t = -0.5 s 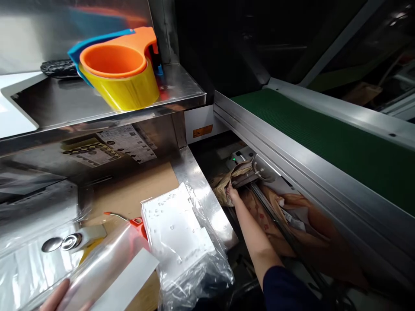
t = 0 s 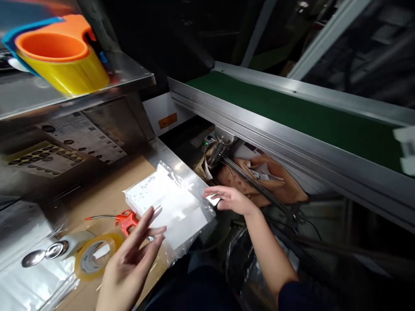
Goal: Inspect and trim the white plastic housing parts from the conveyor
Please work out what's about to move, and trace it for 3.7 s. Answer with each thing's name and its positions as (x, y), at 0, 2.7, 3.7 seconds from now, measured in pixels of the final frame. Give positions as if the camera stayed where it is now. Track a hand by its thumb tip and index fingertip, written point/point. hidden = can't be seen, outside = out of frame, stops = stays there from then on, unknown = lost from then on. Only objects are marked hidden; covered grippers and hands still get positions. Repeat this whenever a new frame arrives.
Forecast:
clear plastic crate liner: (250, 263) (272, 251) (273, 253)
right hand: (213, 198)/(209, 189) (258, 264)/(256, 267) (257, 266)/(256, 267)

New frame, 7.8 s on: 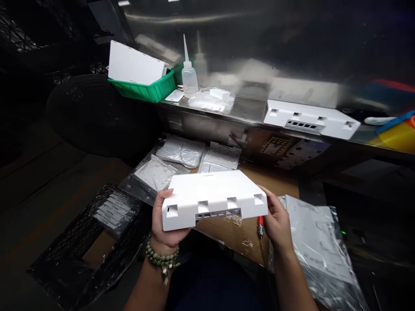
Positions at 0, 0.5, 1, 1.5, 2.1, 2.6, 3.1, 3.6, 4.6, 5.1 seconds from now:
white plastic housing with port cutouts: (214, 198) (206, 190) (213, 190) (217, 191) (220, 203) (222, 203) (190, 208) (164, 197) (180, 186) (191, 181)
small white wiping pad: (241, 199) (241, 199) (241, 199) (241, 199) (241, 199) (241, 199) (241, 199) (234, 197) (207, 191) (185, 215)
left hand: (175, 189)/(187, 180) (145, 191)/(172, 174) (153, 191)/(175, 176) (178, 185)/(186, 177) (196, 210)/(190, 200) (201, 211)/(202, 205) (167, 212)/(171, 196) (140, 212)/(142, 187) (160, 178)/(171, 169) unknown
right hand: (259, 199)/(256, 188) (262, 204)/(252, 194) (267, 208)/(260, 197) (267, 211)/(259, 198) (266, 203)/(261, 196) (261, 206)/(258, 197) (228, 220)/(220, 213) (239, 190)/(238, 187) (207, 196)/(204, 189) (194, 216)/(188, 211)

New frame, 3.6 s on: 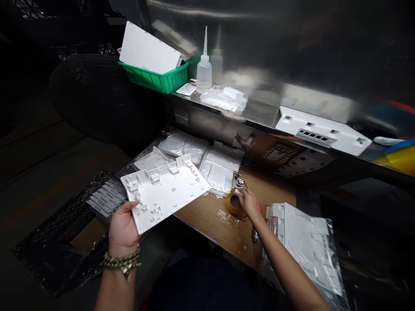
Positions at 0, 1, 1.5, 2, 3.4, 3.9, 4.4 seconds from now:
white plastic housing with port cutouts: (165, 192) (185, 182) (197, 179) (208, 176) (187, 210) (200, 210) (199, 207)
small white wiping pad: (233, 199) (212, 191) (190, 212) (210, 203) (254, 171) (236, 180) (206, 196)
left hand: (141, 204)/(144, 179) (166, 172)/(177, 164) unknown
right hand: (239, 193)/(237, 190) (212, 196)/(209, 188) (199, 215)/(194, 210) (214, 207)/(211, 204) (262, 173)/(258, 170) (241, 184)/(239, 179) (214, 202)/(212, 195)

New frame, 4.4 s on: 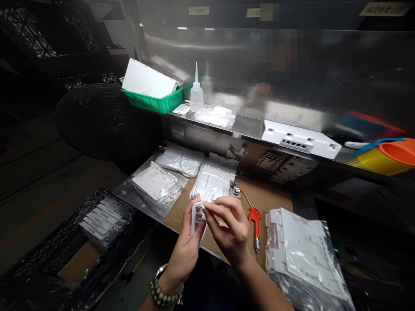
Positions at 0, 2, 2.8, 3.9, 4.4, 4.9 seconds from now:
white plastic housing with port cutouts: (198, 216) (208, 225) (132, 266) (120, 266) (177, 245) (239, 223)
red air blow gun: (254, 218) (251, 213) (206, 249) (202, 250) (255, 212) (255, 210)
small white wiping pad: (204, 205) hidden (237, 212) stops
left hand: (202, 218)/(197, 197) (174, 208)/(192, 204) (123, 278)/(122, 272) (124, 277)/(121, 268) unknown
right hand: (212, 209)/(209, 203) (251, 215)/(251, 208) (206, 256)/(205, 263) (199, 257)/(203, 256) (252, 208)/(256, 206) (271, 234)/(260, 229)

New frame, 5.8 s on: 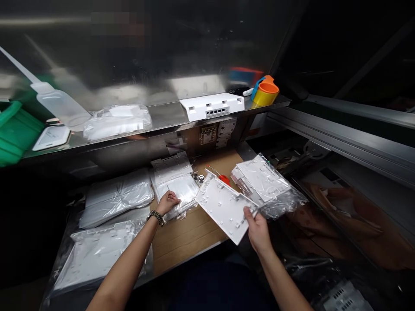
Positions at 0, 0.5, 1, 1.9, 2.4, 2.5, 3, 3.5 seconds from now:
white plastic housing with port cutouts: (225, 206) (213, 208) (197, 210) (196, 205) (192, 203) (192, 203) (191, 200) (189, 198)
left hand: (179, 194)/(179, 194) (180, 195)/(179, 193) (179, 193)/(178, 191) (174, 186)/(173, 186) (180, 193)/(178, 191) (179, 194)/(178, 191) (166, 189)/(175, 177) (172, 183)/(179, 170)
right hand: (245, 207)/(240, 203) (228, 210)/(226, 208) (206, 214)/(204, 206) (205, 211)/(205, 201) (198, 208)/(199, 197) (198, 208)/(200, 196) (199, 207)/(199, 198) (204, 219)/(200, 202)

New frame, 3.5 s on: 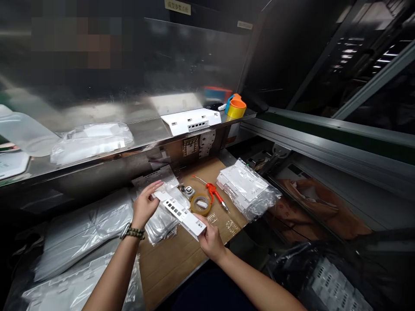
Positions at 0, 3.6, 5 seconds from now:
white plastic housing with port cutouts: (180, 212) (242, 205) hidden
left hand: (160, 199)/(165, 184) (224, 223)/(192, 201) unknown
right hand: (197, 230)/(192, 213) (270, 189)/(271, 178) (197, 206)/(198, 200)

